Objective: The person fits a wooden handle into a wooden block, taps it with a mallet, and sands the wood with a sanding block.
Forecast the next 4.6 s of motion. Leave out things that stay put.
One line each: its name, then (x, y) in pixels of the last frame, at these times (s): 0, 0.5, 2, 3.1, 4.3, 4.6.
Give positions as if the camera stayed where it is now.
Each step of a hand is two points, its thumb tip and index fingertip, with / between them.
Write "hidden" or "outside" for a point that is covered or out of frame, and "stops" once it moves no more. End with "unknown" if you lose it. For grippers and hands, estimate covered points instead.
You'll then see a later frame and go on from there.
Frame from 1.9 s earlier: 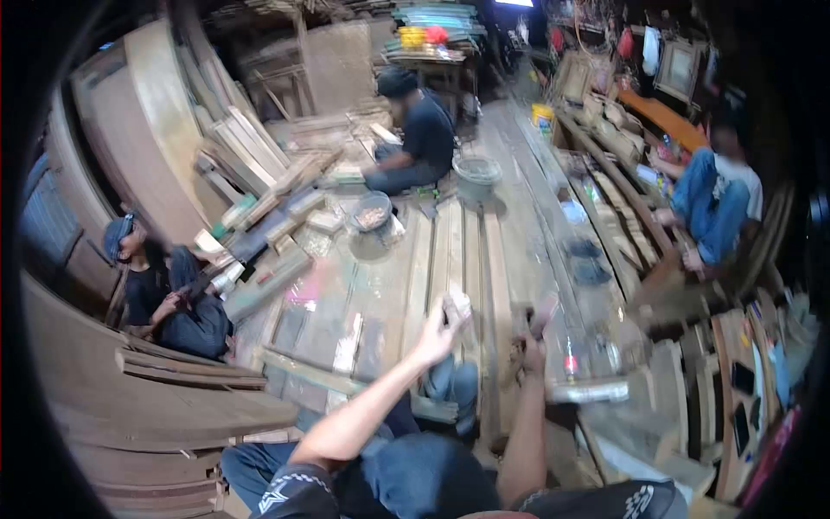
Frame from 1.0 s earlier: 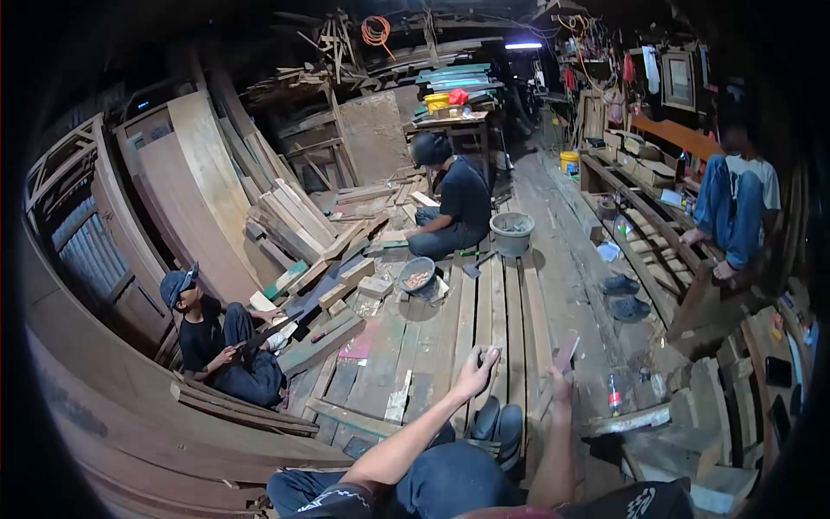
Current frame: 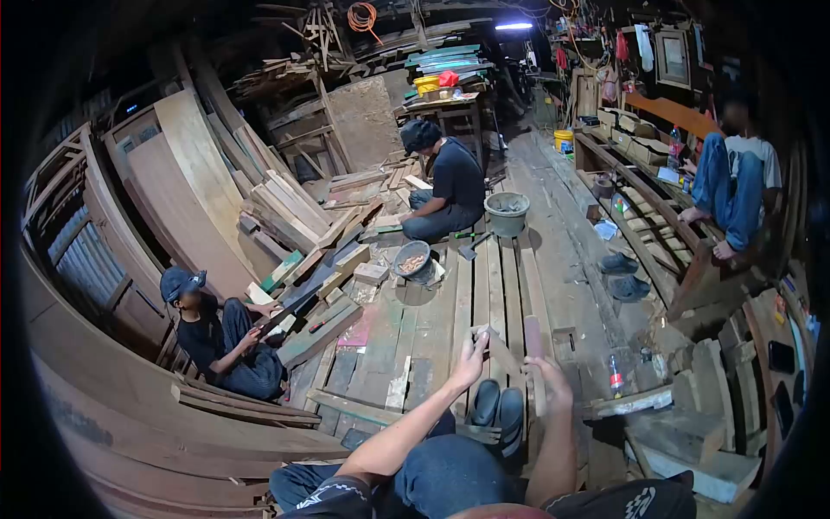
long reddish-brown sanding block: (534, 357) (532, 356) (545, 346) (557, 344) (531, 354) (529, 357)
left hand: (484, 333)/(487, 331) (482, 332)/(485, 328) (476, 326)/(486, 318) (508, 364)/(503, 365) (504, 373)/(499, 363) (502, 372)/(497, 363)
right hand: (529, 358)/(525, 366) (522, 366)/(525, 364) (530, 349)/(530, 354) (536, 346)/(540, 347) (529, 342)/(525, 351) (532, 342)/(524, 355)

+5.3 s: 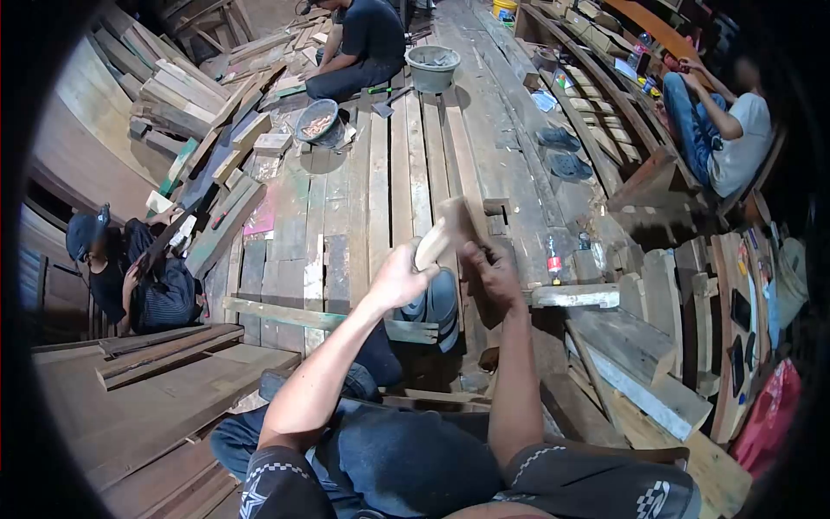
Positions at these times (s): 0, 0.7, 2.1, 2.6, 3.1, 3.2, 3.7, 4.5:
right hand: (466, 245)/(461, 247) (463, 252)/(456, 250) (471, 246)/(461, 250) (467, 255)/(460, 266) (466, 250)/(462, 255) (462, 255)/(456, 258) stops

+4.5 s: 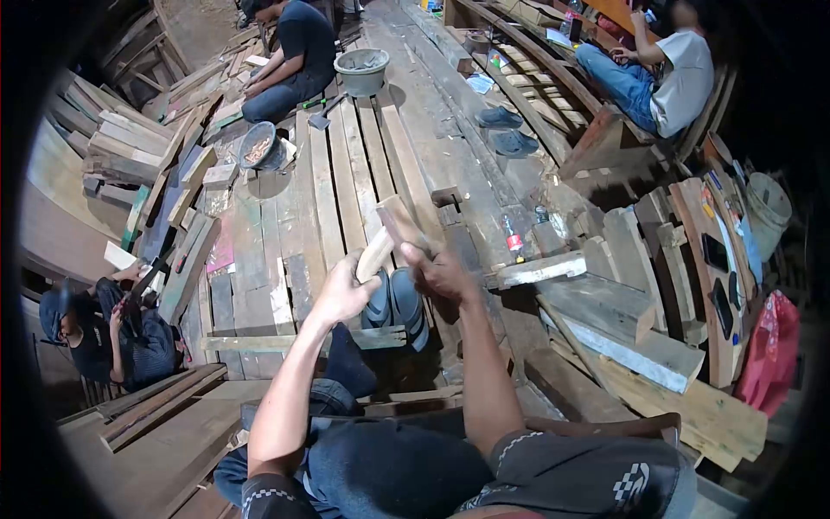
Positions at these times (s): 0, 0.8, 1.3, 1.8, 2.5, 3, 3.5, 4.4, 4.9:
pale wooden handle: (376, 254) (371, 258) (371, 259) (372, 259) (370, 261) (371, 259) (389, 252) (426, 253) (423, 263)
long reddish-brown sanding block: (412, 241) (402, 248) (400, 248) (401, 248) (398, 246) (401, 250) (429, 232) (461, 224) (459, 226)
left hand: (377, 281)/(372, 258) (376, 282)/(369, 260) (375, 282)/(368, 262) (376, 281)/(367, 263) (376, 281)/(368, 259) (373, 282)/(365, 265) (388, 285)/(378, 267) (562, 484)/(514, 347) outside/(376, 358)
right hand: (397, 258)/(393, 254) (396, 256)/(392, 264) (396, 257)/(391, 265) (395, 255)/(399, 265) (395, 260)/(391, 258) (397, 260)/(398, 271) (407, 249)/(407, 247) (435, 231)/(439, 234) (435, 231)/(438, 231)

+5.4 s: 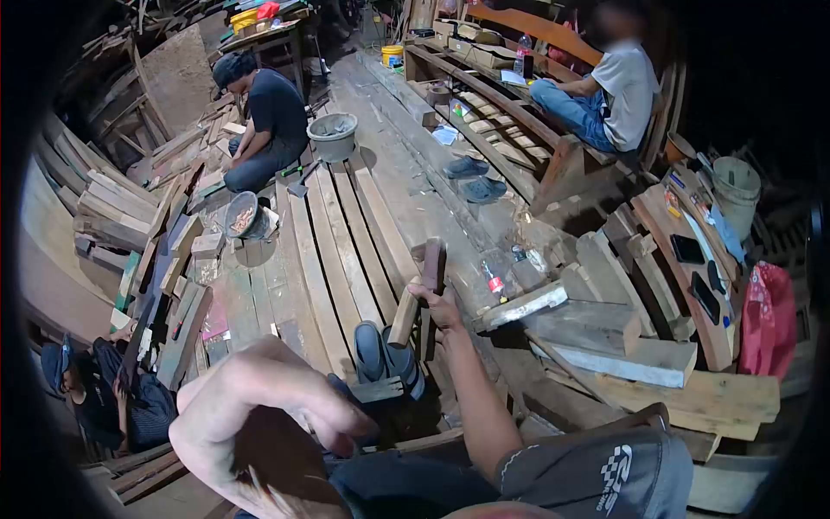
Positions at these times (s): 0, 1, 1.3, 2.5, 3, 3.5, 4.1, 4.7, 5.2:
pale wooden handle: (406, 313) (406, 314) (404, 317) (389, 304) (367, 305) (368, 304) (359, 304) stops
long reddish-brown sanding block: (432, 279) (431, 281) (430, 282) (417, 288) (394, 301) (397, 298) (390, 305) (382, 309) (383, 306)
left hand: (396, 452)/(302, 392) outside/(279, 468) (306, 249)/(293, 303) (388, 305)/(380, 318) (366, 325)/(357, 305) (369, 325)/(361, 304) (363, 325)/(355, 298) stops
right hand: (412, 286)/(416, 285) (411, 288)/(414, 285) (411, 287)/(414, 289) (400, 289)/(400, 296) (376, 317)/(380, 311) (383, 317)/(388, 315) (382, 322)/(381, 311) (378, 330)/(381, 325) (379, 329)/(376, 316)

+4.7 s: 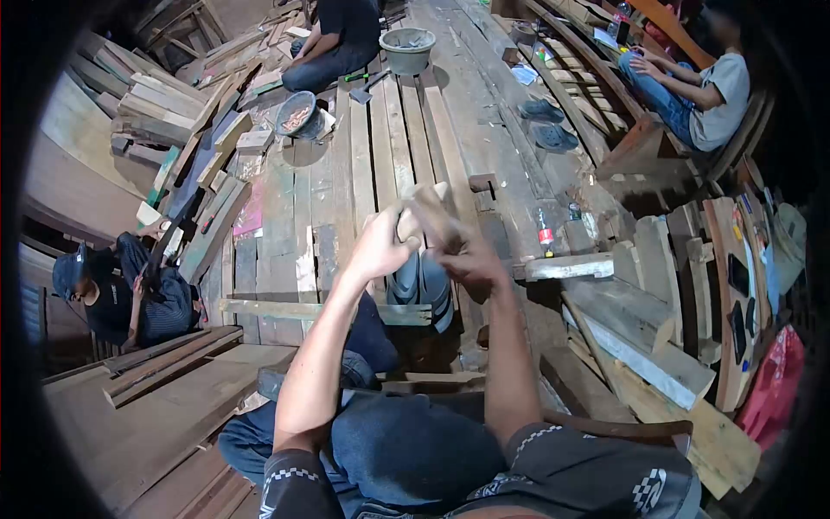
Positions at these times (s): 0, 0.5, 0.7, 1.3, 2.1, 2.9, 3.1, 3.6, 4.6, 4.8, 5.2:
pale wooden handle: (412, 221) (412, 220) (417, 219) (419, 225) (429, 219) (424, 212) (426, 211) (435, 222) (441, 212) (444, 218) (440, 227)
long reddish-brown sanding block: (442, 231) (443, 227) (453, 224) (447, 229) (461, 222) (485, 226) (480, 224) (481, 224) (497, 219) (502, 217) (482, 219)
left hand: (420, 240)/(414, 211) (419, 240)/(414, 209) (419, 241)/(415, 211) (421, 243)/(420, 207) (425, 245)/(417, 212) (418, 238)/(407, 216) (434, 223)/(415, 224) (442, 223)/(429, 230) (433, 220)/(422, 211) (438, 236)/(424, 221) (436, 250)/(429, 236)
right hand: (432, 253)/(436, 249) (434, 252)/(433, 238) (441, 246)/(445, 240) (438, 250)/(440, 227) (444, 239)/(448, 226) (469, 233)/(478, 240) (464, 229)/(474, 237) (466, 227)/(474, 236) (487, 209)/(483, 216) (491, 208)/(485, 214) (466, 216)/(464, 221)

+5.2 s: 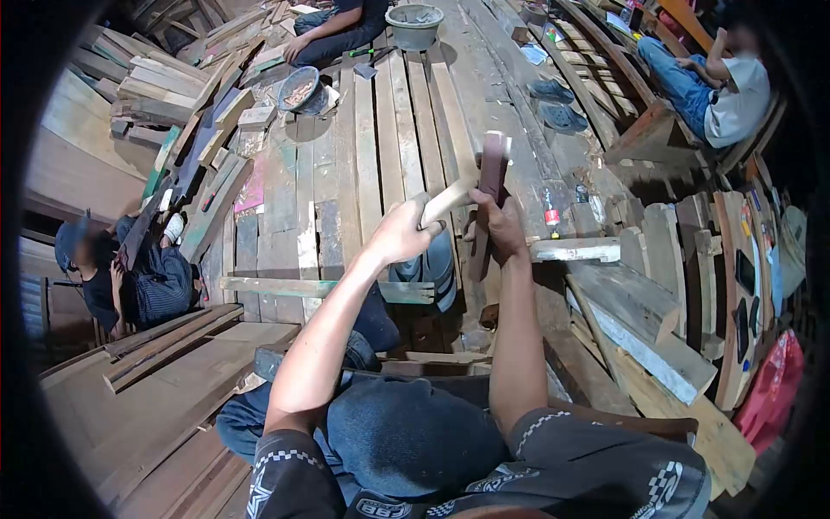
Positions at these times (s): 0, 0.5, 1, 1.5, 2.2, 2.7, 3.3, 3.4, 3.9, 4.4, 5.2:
pale wooden handle: (446, 201) (441, 192) (425, 200) (417, 200) (435, 193) (455, 201) (446, 212) (452, 215) stops
long reddish-brown sanding block: (490, 195) (481, 194) (461, 201) (445, 206) (473, 194) (505, 193) (490, 195) (500, 199) (496, 205) (503, 196) (506, 194)
left hand: (441, 226)/(434, 211) (434, 219)/(430, 199) (425, 221)/(425, 197) (421, 218)/(423, 193) (423, 221)/(420, 196) (439, 231)/(439, 205) (429, 235)/(429, 203) (435, 235)/(434, 207) (435, 234)/(432, 213) (449, 209)/(431, 206) (448, 228)/(427, 211)
right hand: (473, 191)/(471, 196) (460, 197)/(466, 206) (442, 224)/(445, 207) (435, 225)/(440, 217) (457, 212)/(459, 194) (490, 186)/(484, 202) (475, 191)/(477, 193) (487, 192)/(481, 200) (480, 191)/(475, 203) (490, 183)/(487, 201) (490, 186)/(485, 192)

